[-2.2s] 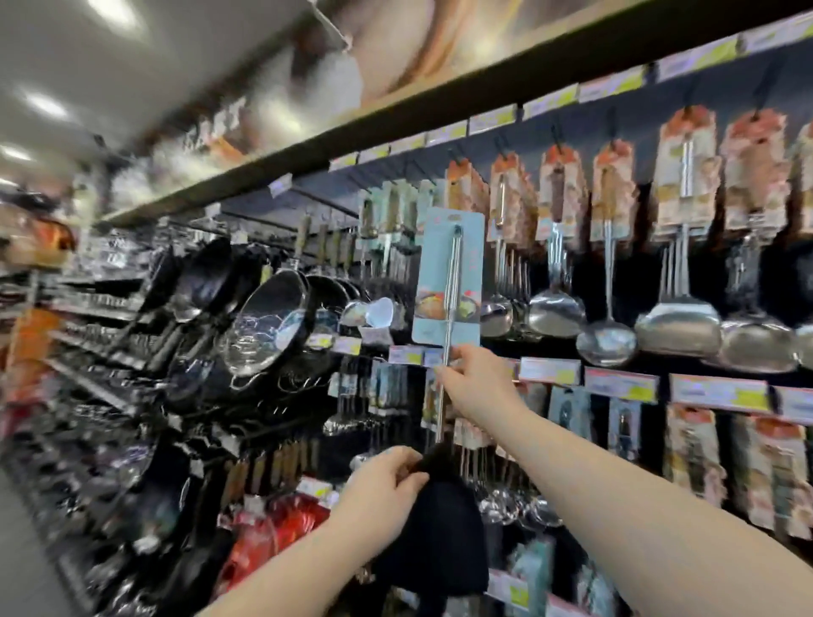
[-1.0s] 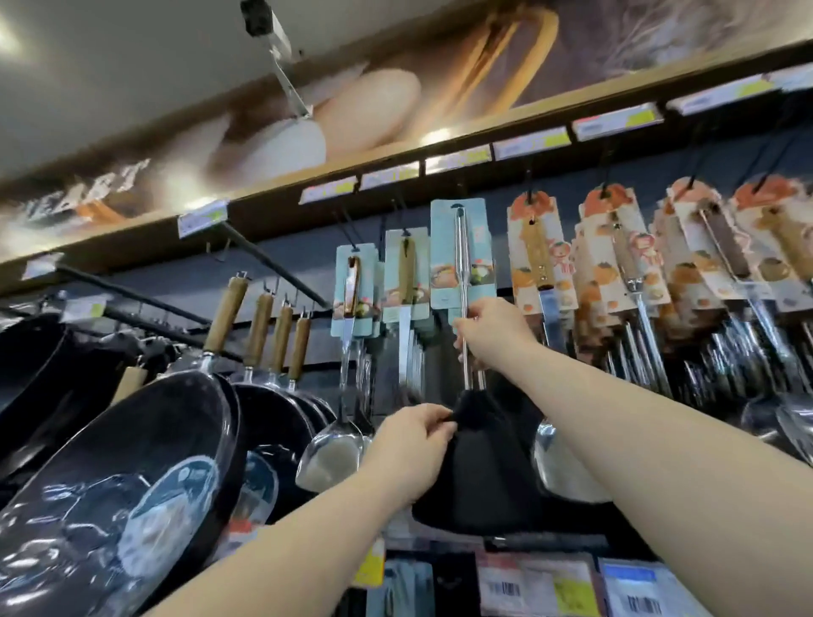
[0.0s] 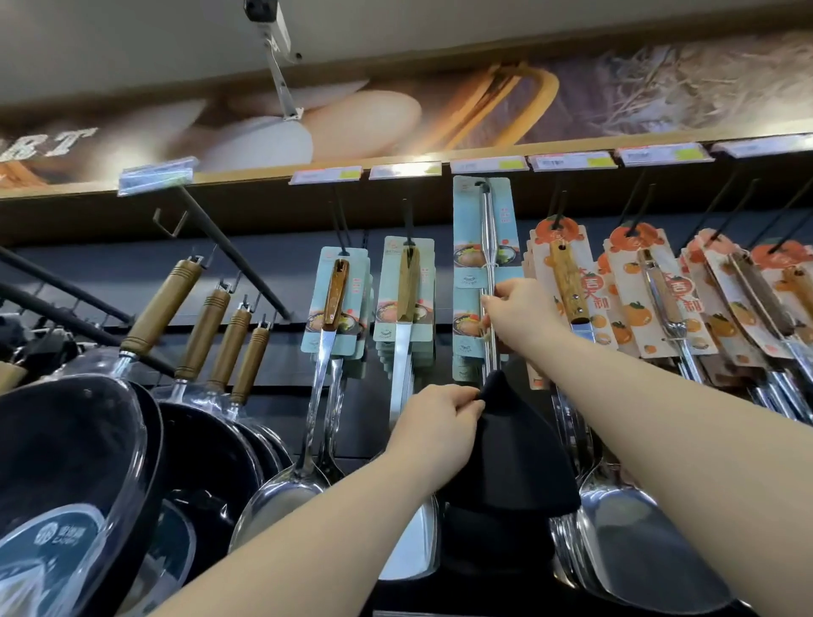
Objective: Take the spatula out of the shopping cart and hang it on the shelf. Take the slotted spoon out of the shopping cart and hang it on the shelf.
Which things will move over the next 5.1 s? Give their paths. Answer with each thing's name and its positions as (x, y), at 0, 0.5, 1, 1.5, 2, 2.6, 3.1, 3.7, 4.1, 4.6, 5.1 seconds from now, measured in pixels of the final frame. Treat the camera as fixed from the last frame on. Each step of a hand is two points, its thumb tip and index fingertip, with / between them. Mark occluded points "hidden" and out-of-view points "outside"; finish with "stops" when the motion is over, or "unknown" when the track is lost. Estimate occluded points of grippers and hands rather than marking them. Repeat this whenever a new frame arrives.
black spatula with steel handle and blue card: (492, 343) (499, 385) (480, 405) (472, 401) (472, 401) hidden hidden hidden hidden hidden hidden
left hand: (473, 396)/(482, 395) (485, 433)/(491, 430) (463, 475)/(468, 445) (472, 459)/(461, 436) (579, 463)/(549, 427) unknown
right hand: (484, 293)/(482, 309) (488, 326)/(487, 341) (478, 362)/(478, 366) (481, 371)/(486, 350) (612, 444)/(598, 415) unknown

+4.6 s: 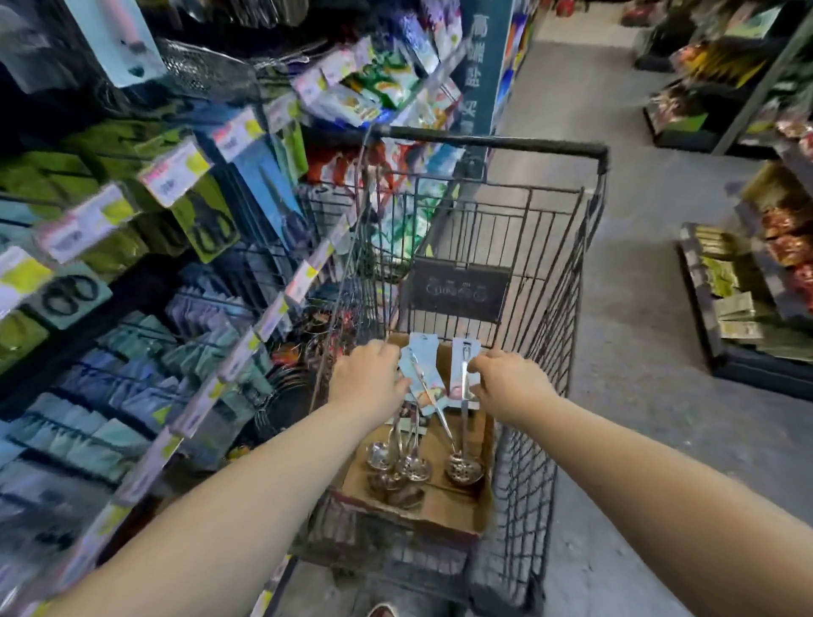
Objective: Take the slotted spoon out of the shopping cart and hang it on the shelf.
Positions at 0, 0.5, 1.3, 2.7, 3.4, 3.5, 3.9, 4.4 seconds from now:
steel slotted spoon with blue card: (465, 413) (465, 413) (463, 415) (446, 371) (446, 279) (446, 257) (452, 174) hidden
steel slotted spoon with blue card: (438, 413) (438, 413) (436, 415) (411, 389) (396, 294) (391, 271) (350, 188) hidden
left hand: (408, 372)/(393, 360) (427, 374)/(417, 366) (448, 416)/(442, 419) (409, 383)/(414, 385) (396, 287)/(400, 293) (390, 264)/(395, 275) (350, 184)/(354, 216) unknown
right hand: (470, 383)/(469, 367) (468, 385)/(465, 377) (465, 410)/(466, 405) (444, 370)/(446, 365) (449, 283)/(450, 275) (447, 264)/(447, 253) (442, 188)/(447, 168) unknown

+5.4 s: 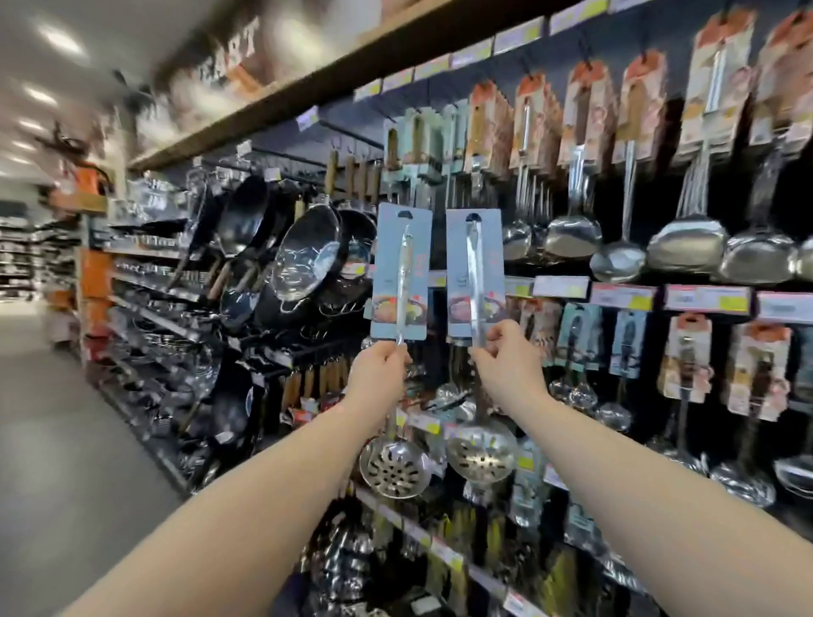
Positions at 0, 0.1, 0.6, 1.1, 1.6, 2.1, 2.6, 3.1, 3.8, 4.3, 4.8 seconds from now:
steel slotted spoon with blue card: (479, 346) (444, 339) (381, 323) (375, 336) (384, 346) (394, 337) (406, 341) (419, 344) hidden hidden hidden
steel slotted spoon with blue card: (399, 352) (369, 351) (336, 331) (342, 336) (342, 336) (347, 333) (352, 336) (361, 339) (382, 346) (396, 342) (410, 347)
left hand: (399, 343)/(410, 364) (369, 343)/(379, 362) (336, 321)/(342, 336) (343, 329)/(343, 341) (344, 329)/(341, 341) (350, 325)/(349, 336) (354, 329)/(352, 339) (364, 334)/(361, 343) (391, 343)/(388, 352) (401, 336)/(397, 345) (412, 342)/(416, 348)
right hand: (473, 342)/(485, 340) (438, 335)/(449, 334) (377, 319)/(382, 318) (371, 333)/(375, 331) (381, 340)/(384, 339) (391, 333)/(394, 332) (403, 337)/(407, 336) (414, 343)/(420, 341) (398, 312)/(393, 317) (409, 309)/(410, 310) (423, 314)/(425, 318)

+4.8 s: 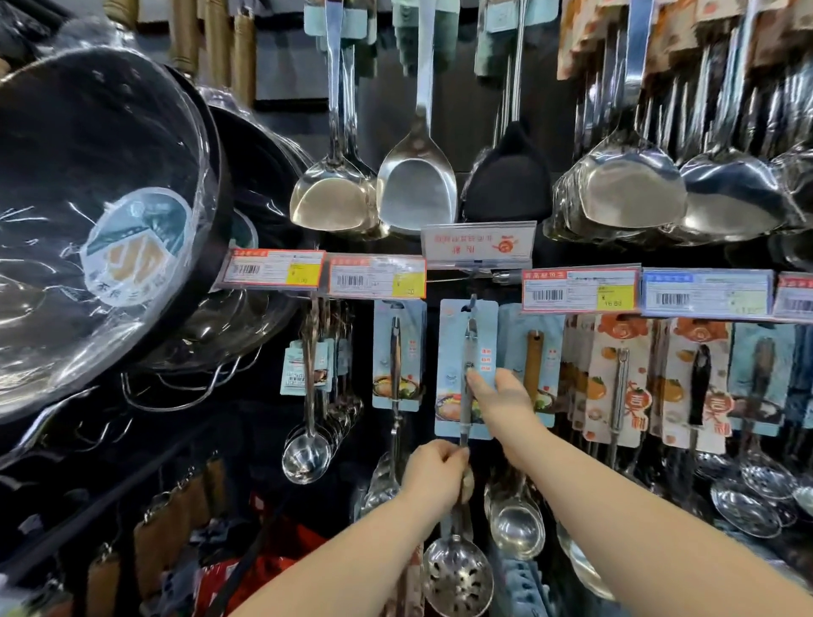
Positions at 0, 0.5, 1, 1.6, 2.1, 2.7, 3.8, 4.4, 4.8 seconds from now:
steel slotted spoon with blue card: (462, 455) (459, 425) (455, 415) stops
left hand: (463, 441)/(469, 452) (448, 426)/(449, 432) (457, 454)/(450, 455) outside unknown
right hand: (473, 366)/(473, 375) (468, 356)/(480, 354) (477, 416)/(494, 398) unknown

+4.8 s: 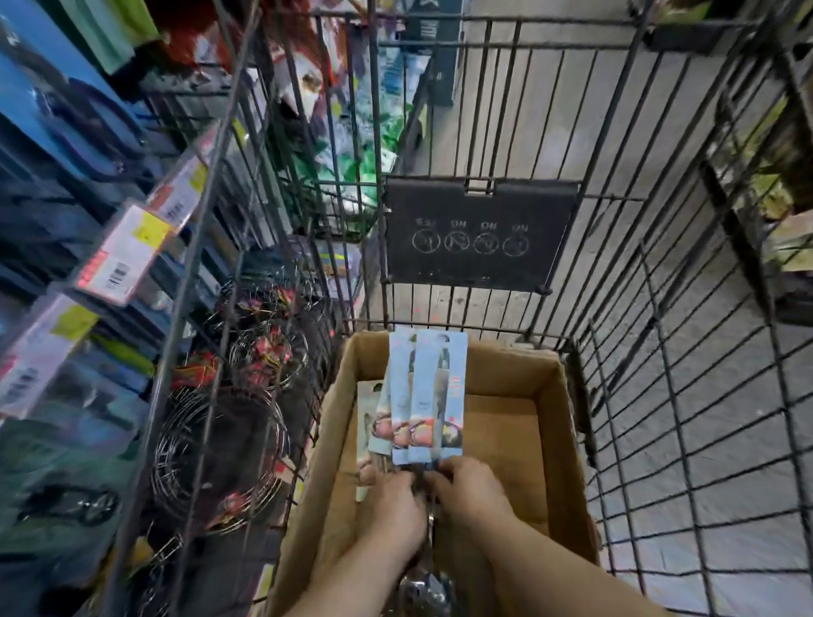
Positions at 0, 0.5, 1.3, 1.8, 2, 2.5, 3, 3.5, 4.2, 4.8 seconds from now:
steel slotted spoon with blue card: (434, 477) (439, 471) (740, 187) hidden hidden hidden hidden hidden hidden hidden
steel slotted spoon with blue card: (409, 476) (413, 473) (387, 244) hidden hidden hidden hidden hidden hidden hidden
left hand: (423, 483)/(421, 478) (418, 476)/(425, 479) (386, 203)/(435, 246) unknown
right hand: (424, 471)/(429, 472) (433, 468)/(427, 473) (725, 118)/(643, 206) unknown

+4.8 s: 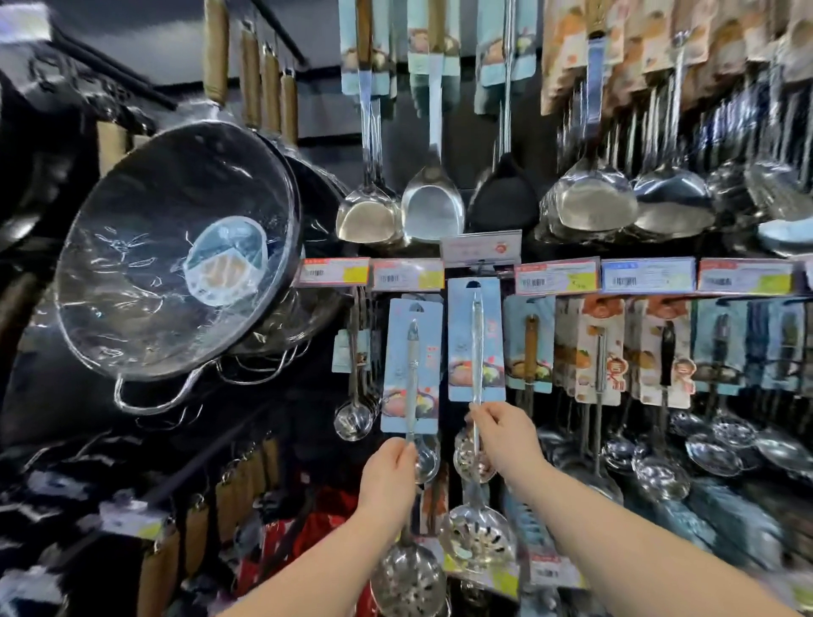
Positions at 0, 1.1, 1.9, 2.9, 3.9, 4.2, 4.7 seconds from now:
steel slotted spoon with blue card: (478, 420) (477, 396) (472, 372) hidden hidden hidden hidden
steel slotted spoon with blue card: (410, 455) (418, 415) (448, 421) (476, 411) (469, 379) stops
left hand: (410, 442)/(414, 466) (418, 413)/(422, 428) (449, 419)/(456, 432) (478, 409)/(483, 424) (447, 390)/(447, 393) (450, 410)/(446, 410) (621, 550)/(599, 509)
right hand: (474, 403)/(465, 423) (475, 386)/(471, 401) (465, 350)/(450, 370) (482, 353)/(474, 359) (469, 355)/(485, 355) (463, 389)/(472, 373) (648, 536)/(661, 498)

